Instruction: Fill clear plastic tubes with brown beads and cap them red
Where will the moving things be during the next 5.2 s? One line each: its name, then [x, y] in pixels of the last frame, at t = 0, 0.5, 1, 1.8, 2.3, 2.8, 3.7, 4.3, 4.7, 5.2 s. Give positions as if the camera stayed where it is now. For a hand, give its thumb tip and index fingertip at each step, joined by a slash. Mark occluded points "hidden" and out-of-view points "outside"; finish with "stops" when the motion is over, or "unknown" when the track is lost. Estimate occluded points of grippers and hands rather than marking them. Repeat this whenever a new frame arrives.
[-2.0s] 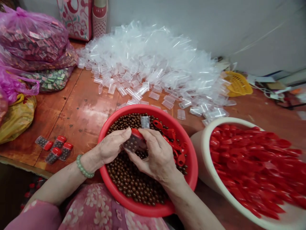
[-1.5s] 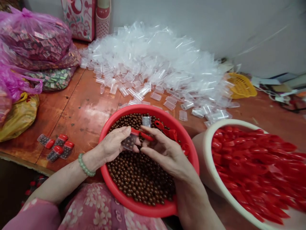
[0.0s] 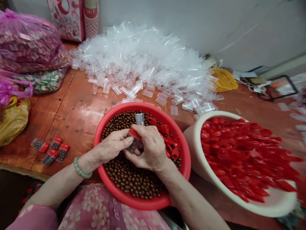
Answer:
clear plastic tube of brown beads: [133, 144] [135, 138] [138, 137] [130, 143] [126, 142] [127, 147] hidden hidden hidden hidden
red flip-top cap: [135, 134] [136, 128] [141, 125] [133, 132] [129, 132] [129, 138] [10, 171] hidden hidden hidden
clear plastic tube of brown beads: hidden hidden hidden hidden hidden hidden [114, 142] [115, 144] [122, 140] [122, 143]
left hand: [139, 139]/[143, 142] [141, 135]/[146, 127] [138, 127]/[143, 118] [130, 125]/[140, 120] [126, 118]/[137, 133] unknown
right hand: [126, 146]/[130, 126] [127, 145]/[134, 123] [127, 143]/[142, 118] [126, 146]/[131, 125] [121, 145]/[128, 125] [124, 148]/[127, 131] [113, 147]/[106, 137] [113, 149]/[108, 138] [126, 143]/[122, 141] [120, 157]/[110, 153]

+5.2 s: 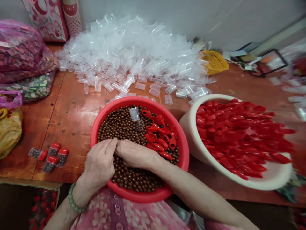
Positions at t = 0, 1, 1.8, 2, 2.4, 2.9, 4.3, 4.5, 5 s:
clear plastic tube of brown beads: [119, 141] [118, 147] [119, 144] [120, 143] [122, 155] [124, 150] [121, 144] [122, 145] [120, 147]
red flip-top cap: hidden hidden hidden hidden hidden [150, 137] [130, 140] [132, 136] [131, 135]
left hand: [109, 152]/[116, 140] [123, 153]/[115, 129] [122, 149]/[122, 132] [121, 148]/[123, 132] [129, 160]/[131, 150] [130, 155]/[132, 148] [127, 148]/[130, 142] [128, 150]/[130, 144] [126, 159]/[130, 137]
right hand: [120, 155]/[109, 152] [123, 152]/[110, 141] [123, 147]/[122, 142] [125, 149]/[125, 143] [162, 133]/[158, 131] [149, 138]/[150, 138] [130, 147]/[128, 142] [132, 140]/[132, 132] [134, 134]/[132, 131]

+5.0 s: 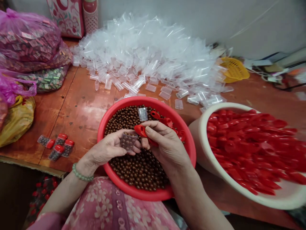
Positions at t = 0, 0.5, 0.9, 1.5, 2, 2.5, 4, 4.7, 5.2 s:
clear plastic tube of brown beads: [128, 141] [128, 139] [121, 139] [122, 140] [127, 138] [133, 147] [129, 135] [130, 136] [131, 138]
red flip-top cap: [141, 130] [136, 133] [129, 136] [130, 135] [143, 129] [145, 127] [142, 126] [138, 126] [133, 129]
left hand: [133, 153]/[139, 134] [137, 146]/[139, 136] [138, 141]/[136, 140] [137, 142]/[136, 142] [139, 147]/[137, 143] [141, 151]/[143, 147] [134, 150]/[140, 133] [134, 145]/[139, 136] [138, 145]/[140, 139]
right hand: [144, 129]/[142, 127] [139, 131]/[134, 130] [134, 136]/[139, 134] [134, 138]/[127, 131] [143, 129]/[141, 122] [146, 129]/[144, 122] [144, 128]/[143, 120] [142, 126]/[135, 121] [137, 129]/[129, 126]

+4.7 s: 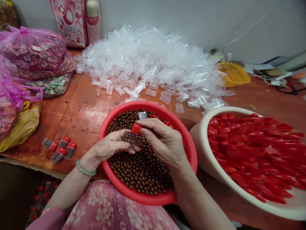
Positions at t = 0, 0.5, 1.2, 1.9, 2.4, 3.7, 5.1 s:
red flip-top cap: [137, 129] [132, 133] [135, 130] [138, 132] [134, 133] [145, 133] [132, 127]
left hand: [133, 147]/[139, 139] [137, 148]/[140, 143] [138, 144]/[138, 142] [138, 143]/[137, 141] [137, 145]/[137, 143] [132, 141]/[136, 137] [136, 142]/[138, 135]
right hand: [141, 130]/[134, 124] [137, 133]/[129, 129] [139, 131]/[133, 126] [143, 133]/[136, 128] [138, 133]/[131, 130] [148, 134]/[141, 129] [137, 129]/[132, 123]

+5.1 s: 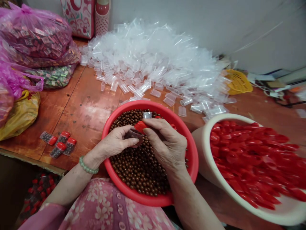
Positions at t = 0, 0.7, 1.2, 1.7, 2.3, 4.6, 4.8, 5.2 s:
red flip-top cap: [141, 127] [135, 128] [136, 130] [138, 132] [137, 132] hidden hidden hidden
clear plastic tube of brown beads: hidden hidden hidden hidden hidden [153, 129] [155, 128] [141, 140]
left hand: [142, 142]/[144, 135] [137, 140]/[140, 137] [136, 142]/[140, 138] [137, 145]/[141, 140] [136, 143]/[138, 142] unknown
right hand: [145, 129]/[141, 122] [140, 131]/[135, 125] [137, 134]/[136, 130] [138, 136]/[138, 133] [129, 149]/[134, 128] [149, 135]/[151, 123] [147, 133]/[147, 123] [142, 148]/[143, 134]

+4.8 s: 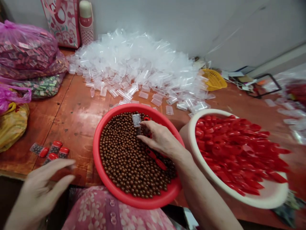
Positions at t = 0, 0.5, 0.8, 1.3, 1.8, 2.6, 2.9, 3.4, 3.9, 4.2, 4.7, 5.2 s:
clear plastic tube of brown beads: [144, 130] [130, 144] [128, 145] [127, 143] [129, 146] [126, 145] [122, 142] [117, 139] [117, 138] [117, 137] [118, 139] [120, 138]
red flip-top cap: hidden hidden hidden [153, 140] [149, 143] [143, 146] [136, 138] [130, 145] [129, 137] [127, 138] [139, 130] [122, 125]
left hand: [82, 173]/[85, 160] [131, 152]/[135, 133] [130, 150]/[137, 133] [135, 152]/[129, 144] [140, 155]/[137, 150] [135, 151]/[134, 148] [134, 149]/[131, 142] [131, 145]/[127, 138] [134, 150]/[123, 129] [131, 144]/[124, 130] [123, 152]/[127, 131] [125, 147]/[129, 136]
right hand: [138, 136]/[137, 126] [131, 151]/[131, 137] [132, 151]/[135, 147] [149, 145]/[150, 141] [151, 147]/[150, 148] [153, 147]/[141, 145] [141, 140]/[136, 138] [128, 145]/[126, 144] [130, 129]/[130, 123] [131, 137]/[124, 126] [139, 129]/[137, 125] [123, 126]/[121, 125]

